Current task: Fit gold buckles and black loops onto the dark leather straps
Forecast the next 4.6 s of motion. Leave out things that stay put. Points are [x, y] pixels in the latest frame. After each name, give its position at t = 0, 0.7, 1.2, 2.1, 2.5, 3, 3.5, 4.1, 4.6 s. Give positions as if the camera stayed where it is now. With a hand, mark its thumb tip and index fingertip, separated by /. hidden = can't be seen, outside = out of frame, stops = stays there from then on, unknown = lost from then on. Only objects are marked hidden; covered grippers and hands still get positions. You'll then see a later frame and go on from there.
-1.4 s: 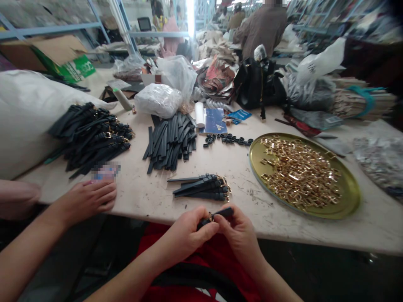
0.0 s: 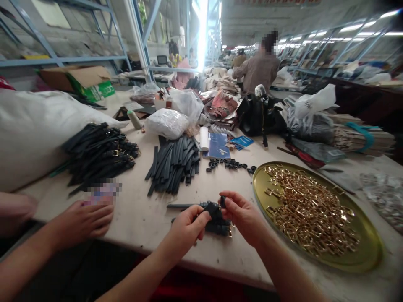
dark leather strap: [209, 211] [203, 239] [208, 240] [202, 251] [203, 286] [207, 292] [216, 285] [211, 246] [205, 242]
gold buckle: hidden hidden hidden [212, 249] [218, 284] [228, 287] hidden hidden hidden
small black loop: [222, 201] [207, 240] [210, 242] hidden hidden hidden hidden hidden hidden
left hand: [209, 214]/[206, 224] [206, 251]/[205, 262] [207, 247]/[208, 258] [209, 255]/[203, 242] [213, 292]/[205, 282] outside/[207, 301] [212, 299]/outside [209, 252]/[211, 249] [206, 251]/[203, 258]
right hand: [226, 199]/[221, 194] [212, 247]/[208, 231] [213, 237]/[205, 233] [212, 251]/[206, 249] outside/[217, 298] [213, 285]/[216, 273] [216, 286]/[214, 288] [216, 244]/[215, 246] [210, 246]/[210, 241]

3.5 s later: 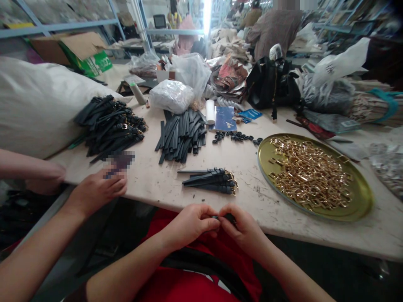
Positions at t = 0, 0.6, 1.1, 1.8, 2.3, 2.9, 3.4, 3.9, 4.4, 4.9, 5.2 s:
dark leather strap: [220, 218] [217, 194] [212, 193] [198, 191] hidden hidden hidden hidden hidden hidden hidden
dark leather strap: hidden hidden hidden hidden hidden [228, 205] [192, 221] [200, 178] [194, 183] [196, 167] [193, 185]
small black loop: hidden hidden hidden hidden hidden hidden hidden hidden hidden [248, 135] [237, 146]
left hand: [218, 224]/[224, 228] [215, 196]/[217, 196] [212, 198]/[210, 204] [186, 153]/[186, 153] [178, 130]/[178, 133] [194, 198]/[191, 198] [199, 188]/[202, 191] [195, 165]/[195, 170] [197, 165]/[208, 174] [205, 158]/[210, 159] [203, 175]/[210, 172]
right hand: [220, 220]/[218, 221] [221, 192]/[220, 195] [215, 195]/[215, 194] [205, 193]/[204, 176] [208, 187]/[210, 165] [246, 204]/[241, 206] [197, 227]/[196, 236] [209, 180]/[199, 192] [216, 182]/[220, 186] [248, 134]/[248, 134] [236, 143]/[236, 143]

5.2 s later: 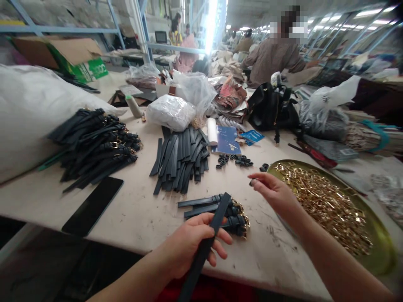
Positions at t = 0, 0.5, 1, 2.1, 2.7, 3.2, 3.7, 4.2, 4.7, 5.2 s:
dark leather strap: [205, 246] [227, 267] [244, 274] [234, 240] [227, 220] [243, 262] [225, 267] [228, 241] [221, 241] [220, 258]
gold buckle: hidden hidden hidden hidden hidden hidden [240, 287] [239, 252] [230, 262] [231, 269]
small black loop: [253, 182] [243, 260] hidden hidden hidden hidden hidden hidden hidden hidden
left hand: [219, 231]/[226, 224] [224, 280]/[228, 291] [238, 281]/[235, 256] [236, 248]/[229, 254] [229, 225]/[223, 234] [244, 276]/[239, 278] [239, 278]/[233, 278] [227, 252]/[226, 260] [227, 252]/[221, 249] [219, 268]/[216, 277]
right hand: [253, 180]/[250, 177] [252, 261]/[243, 242] [236, 288]/[233, 272] [280, 183]/[282, 185] [276, 178]/[276, 179] [289, 197]/[282, 195] [242, 297]/[232, 263] [238, 257]/[233, 244] [228, 267]/[220, 256] [234, 276]/[227, 255]

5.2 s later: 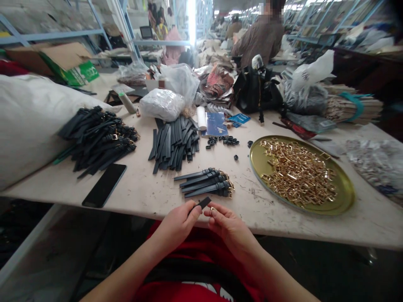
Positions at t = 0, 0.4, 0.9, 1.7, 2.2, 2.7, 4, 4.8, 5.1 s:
dark leather strap: [203, 204] [211, 223] [215, 219] [210, 225] [211, 200] [206, 175] [205, 210] [207, 205] [210, 210]
gold buckle: [211, 210] [214, 223] [211, 221] [209, 217] [209, 200] hidden [213, 207] [220, 199] [226, 206]
small black loop: [236, 157] [236, 157] [236, 157] [236, 157] [236, 157] [224, 169] hidden hidden hidden
left hand: [201, 208]/[201, 218] [212, 229]/[214, 237] [214, 226]/[211, 234] [214, 223]/[207, 233] [216, 205]/[214, 200] [208, 176]/[207, 184] [209, 210]/[203, 202] [210, 206]/[208, 207] [210, 214]/[209, 215]
right hand: [212, 211]/[209, 203] [218, 220]/[212, 210] [218, 220]/[216, 225] [215, 228]/[213, 226] [230, 176]/[226, 189] [222, 164]/[224, 169] [213, 211]/[210, 210] [210, 199]/[215, 199] [214, 206]/[215, 209]

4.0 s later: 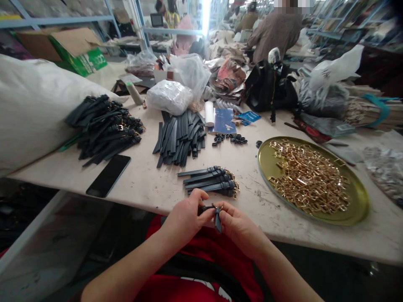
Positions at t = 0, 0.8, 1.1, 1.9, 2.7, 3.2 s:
dark leather strap: [210, 210] [211, 204] [215, 210] [223, 250] [219, 218] hidden
gold buckle: [218, 207] [226, 199] [231, 207] hidden hidden hidden
left hand: [213, 209]/[207, 201] [215, 205]/[212, 206] [214, 214]/[213, 215] [219, 258]/[221, 256] [218, 219]/[216, 232] [207, 187]/[211, 171]
right hand: [218, 212]/[214, 210] [215, 198]/[219, 199] [219, 206]/[220, 208] [223, 249]/[222, 251] [223, 220]/[215, 213] [219, 177]/[219, 169]

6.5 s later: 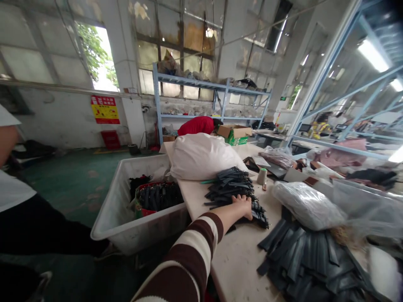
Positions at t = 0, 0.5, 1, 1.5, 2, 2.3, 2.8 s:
left hand: [253, 221]/[251, 199] [202, 205]/[206, 199] [157, 185]/[159, 182] [159, 190]/[159, 186] [158, 190]/[159, 187] [158, 191]/[159, 188] [170, 171]/[172, 169]

